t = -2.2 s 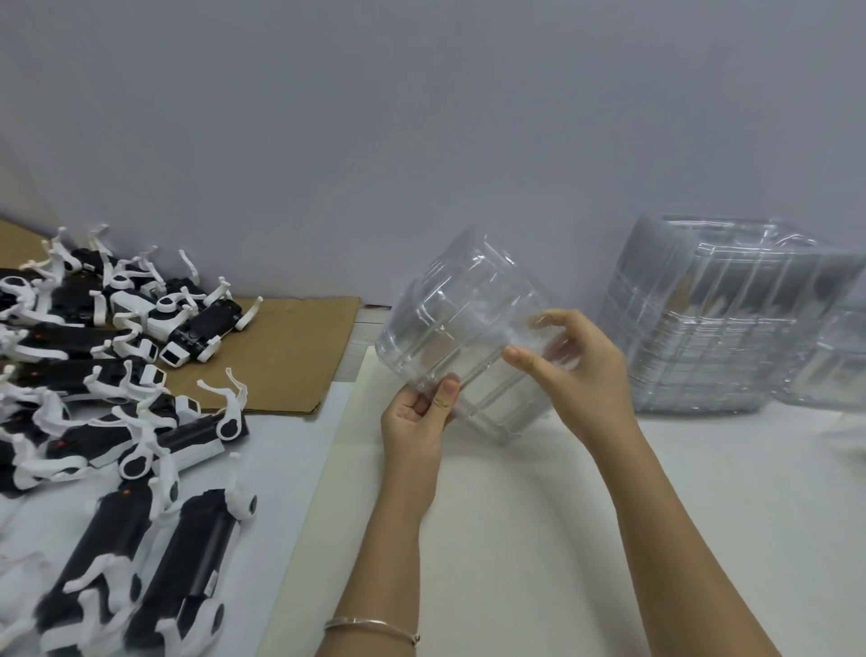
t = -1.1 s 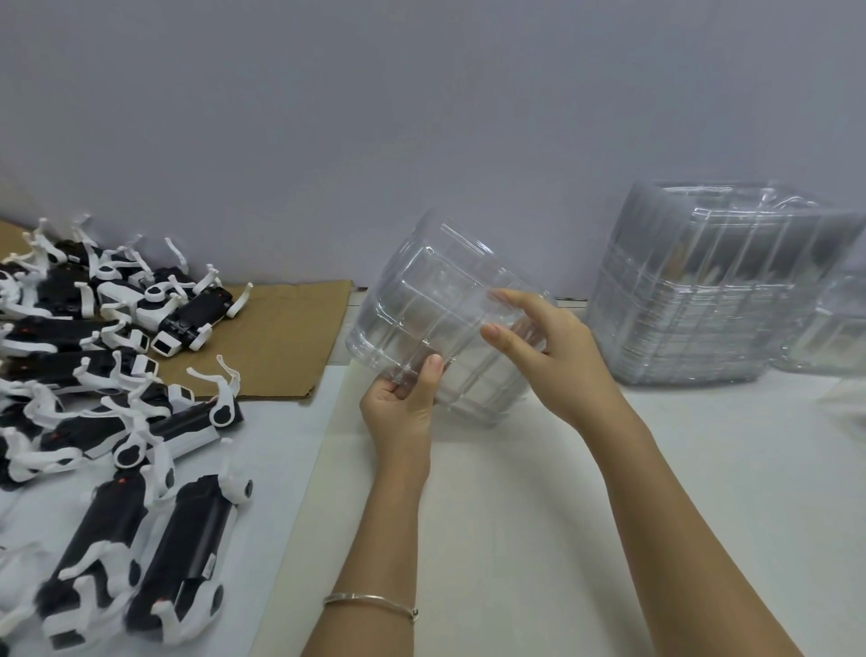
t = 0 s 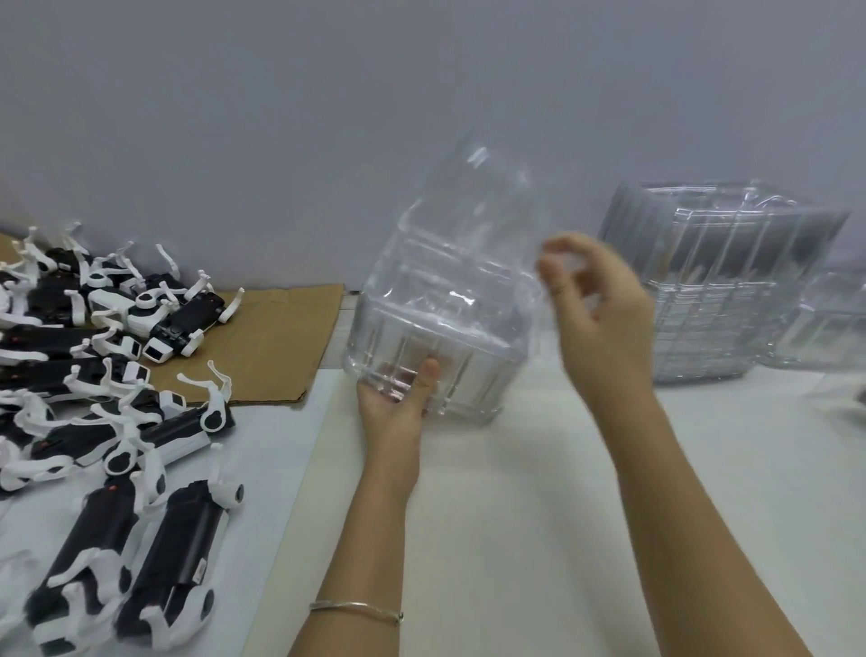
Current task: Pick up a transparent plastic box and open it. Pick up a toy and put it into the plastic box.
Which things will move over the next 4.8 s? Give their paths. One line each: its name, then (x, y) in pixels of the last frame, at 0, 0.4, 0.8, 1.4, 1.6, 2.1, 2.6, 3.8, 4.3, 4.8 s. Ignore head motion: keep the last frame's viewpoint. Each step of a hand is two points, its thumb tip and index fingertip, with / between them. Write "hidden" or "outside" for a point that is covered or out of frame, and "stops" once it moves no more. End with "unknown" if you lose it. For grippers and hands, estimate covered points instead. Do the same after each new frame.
short stack of clear plastic boxes: (436, 333) (434, 333) (465, 310) (455, 294) stops
clear plastic box: (476, 230) (557, 189) (510, 214) (492, 436) (492, 436) (492, 436) (492, 436) (492, 436) (492, 436) (486, 442)
black and white robot dog toy: (187, 322) (187, 322) (187, 322) (185, 310) (191, 319) (398, 201) (538, 265) (477, 304) (494, 338) (488, 383)
left hand: (437, 363)/(405, 352) (457, 353)/(353, 300) (465, 336)/(443, 265) (207, 322)/(198, 297) (164, 300)/(176, 301) (334, 205)/(340, 204) (480, 310)/(492, 302) (399, 282)/(440, 281) (426, 320)/(436, 300) (465, 479)/(439, 333)
right hand: (541, 256)/(539, 241) (622, 223)/(627, 197) (575, 259)/(576, 223) (490, 448)/(473, 398) (493, 463)/(490, 445) (493, 346)/(505, 258) (492, 331)/(568, 235) (494, 377)/(493, 258) (510, 345)/(514, 317) (500, 390)/(496, 366)

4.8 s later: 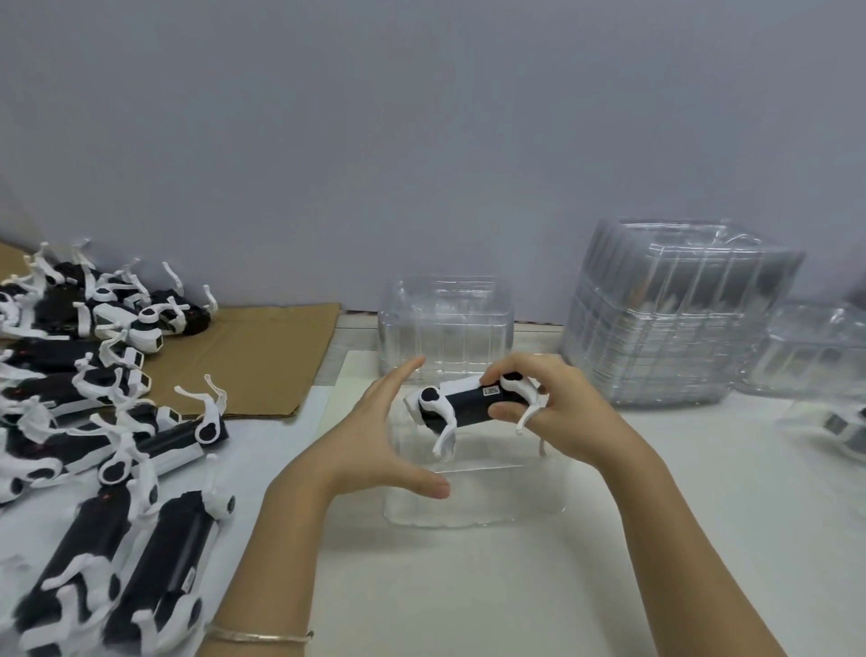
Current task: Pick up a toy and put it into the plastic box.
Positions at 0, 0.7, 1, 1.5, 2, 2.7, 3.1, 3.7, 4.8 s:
clear plastic box: (474, 461) (473, 462) (472, 460) (470, 455) (470, 390) (454, 388) (458, 375) (462, 376) (602, 454)
black and white robot dog toy: (474, 402) (475, 423) (472, 422) (468, 424) (468, 382) (454, 367) (459, 361) (460, 360) (592, 432)
left hand: (449, 494)/(429, 354) (449, 499)/(453, 391) (448, 497)/(448, 390) (458, 455)/(427, 348) (445, 374)/(389, 320) (430, 377)/(387, 302) (428, 381)/(381, 311) (426, 389)/(372, 337) (362, 395)/(374, 383)
right hand: (486, 409)/(482, 386) (506, 457)/(479, 387) (540, 417)/(517, 362) (510, 400)/(516, 370) (503, 378)/(511, 327) (482, 383)/(512, 312) (483, 379)/(516, 297) (482, 374)/(501, 306) (479, 474)/(464, 408)

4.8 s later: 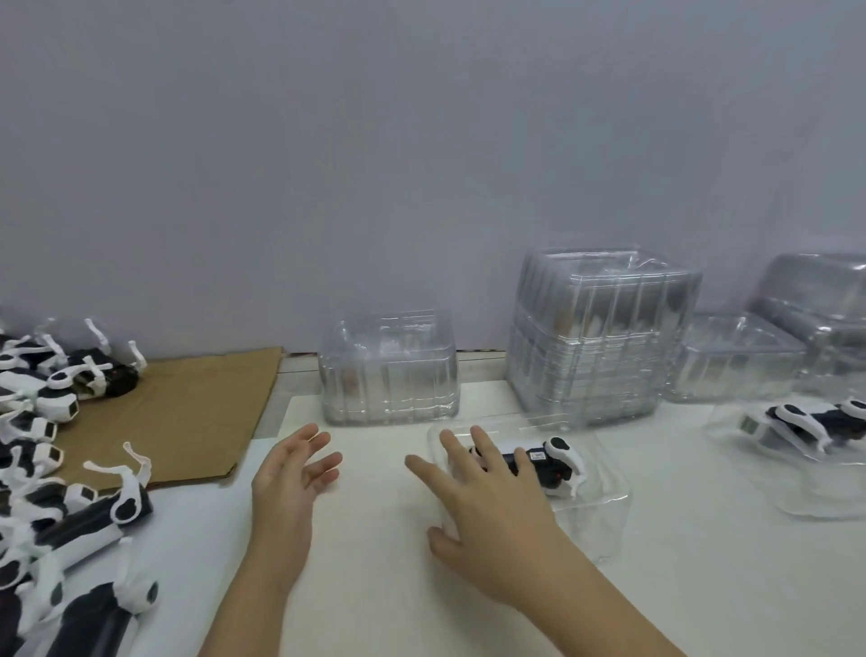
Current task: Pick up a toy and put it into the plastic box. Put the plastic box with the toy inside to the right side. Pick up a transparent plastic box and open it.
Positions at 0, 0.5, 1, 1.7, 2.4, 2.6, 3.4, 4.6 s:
short stack of clear plastic boxes: (390, 370) (390, 370) (390, 370) (390, 370) (389, 363) (362, 370) (386, 380) (334, 406)
clear plastic box: (534, 490) (737, 459) (763, 442) (828, 401) (828, 401) hidden hidden hidden
black and white robot dog toy: (525, 467) (741, 429) (769, 417) (825, 393) (825, 393) hidden hidden hidden
right hand: (429, 517)/(409, 449) (665, 494)/(645, 414) unknown

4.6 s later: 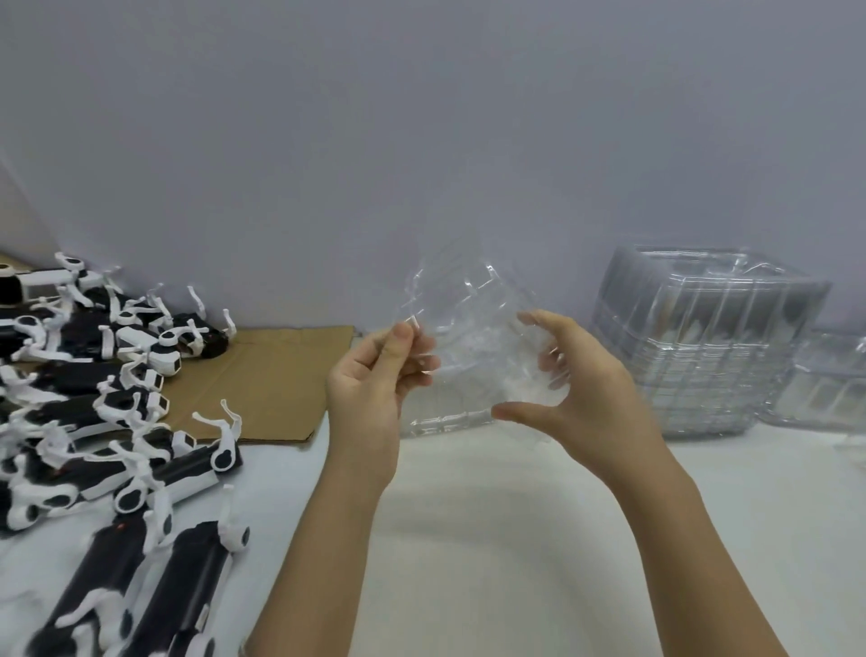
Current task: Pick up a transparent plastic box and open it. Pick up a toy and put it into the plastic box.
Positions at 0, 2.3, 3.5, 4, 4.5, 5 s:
clear plastic box: (480, 339) (482, 561) (482, 561) (482, 561) (513, 558) (503, 546)
black and white robot dog toy: hidden (265, 219) (484, 343) (466, 366) (487, 456) (490, 479)
left hand: (399, 315)/(427, 329) (220, 185)/(211, 177) (449, 346)/(409, 296) (425, 367)/(421, 338) (471, 592)/(442, 430) (457, 587)/(435, 419)
right hand: (488, 410)/(512, 318) (499, 455)/(490, 362) (509, 368)/(513, 315) (486, 414)/(481, 354) (499, 469)/(481, 423) (505, 490)/(485, 456)

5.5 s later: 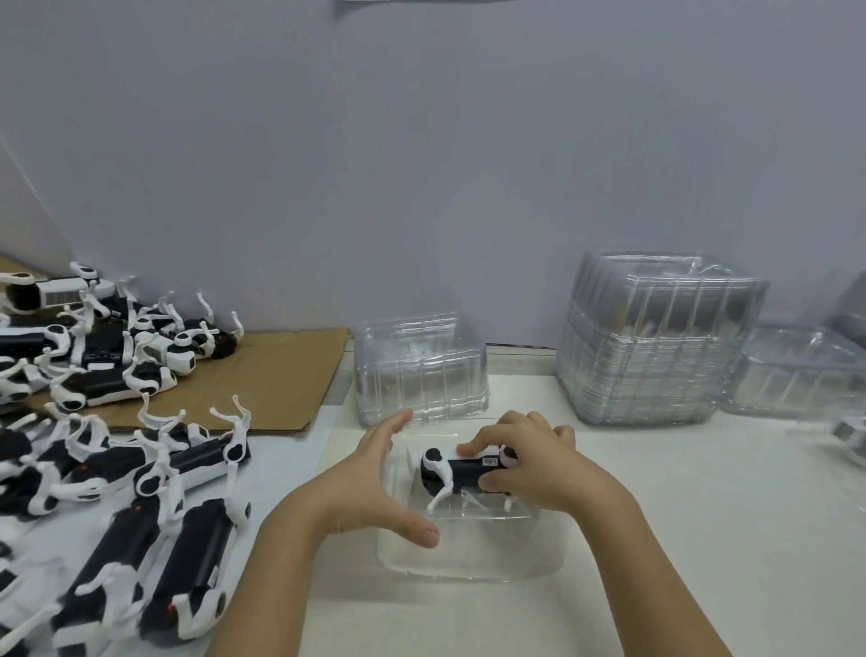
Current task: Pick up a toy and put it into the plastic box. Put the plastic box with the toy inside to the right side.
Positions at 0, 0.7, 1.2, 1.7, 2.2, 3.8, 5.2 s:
clear plastic box: (471, 504) (469, 488) (455, 429) (458, 378) (406, 405) (426, 382) (615, 488)
black and white robot dog toy: (467, 473) (464, 464) (451, 415) (466, 385) (415, 394) (423, 407) (607, 474)
left hand: (438, 546)/(416, 404) (443, 446)/(406, 416) (424, 406)/(385, 355) (333, 353)/(349, 327) (423, 403)/(413, 371) (385, 388)/(390, 389) (402, 445)/(417, 430)
right hand: (474, 474)/(450, 452) (495, 470)/(519, 416) (474, 413)/(508, 369) (505, 386)/(518, 348) (449, 401)/(412, 425) (393, 423)/(406, 325) (515, 557)/(517, 489)

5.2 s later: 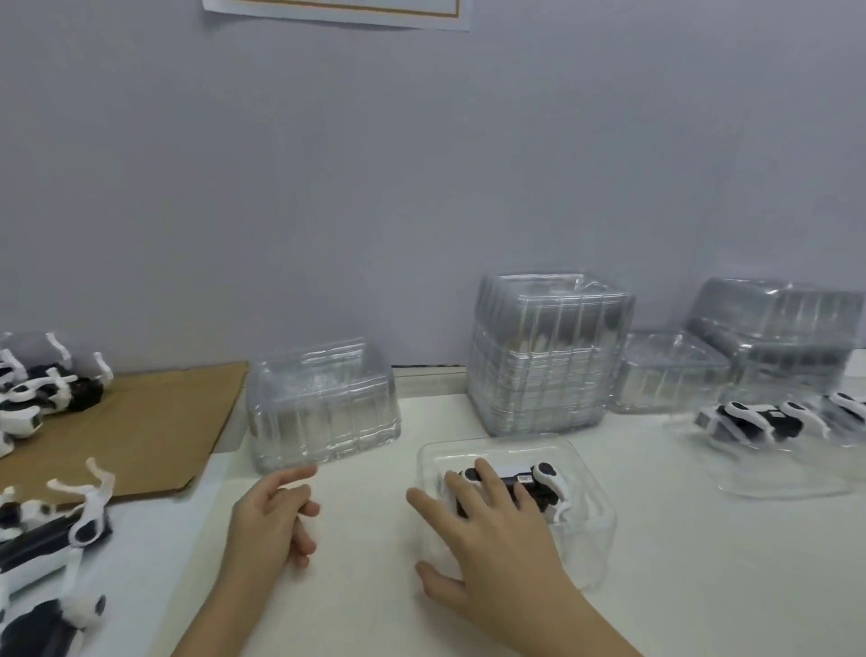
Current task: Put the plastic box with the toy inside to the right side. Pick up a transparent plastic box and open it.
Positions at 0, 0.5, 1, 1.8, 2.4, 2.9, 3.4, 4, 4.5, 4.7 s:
short stack of clear plastic boxes: (323, 406) (323, 406) (323, 406) (320, 397) (318, 418) (311, 420) (310, 424) (306, 433) stops
clear plastic box: hidden hidden hidden hidden hidden hidden (363, 401) (417, 327) (340, 380) (337, 404)

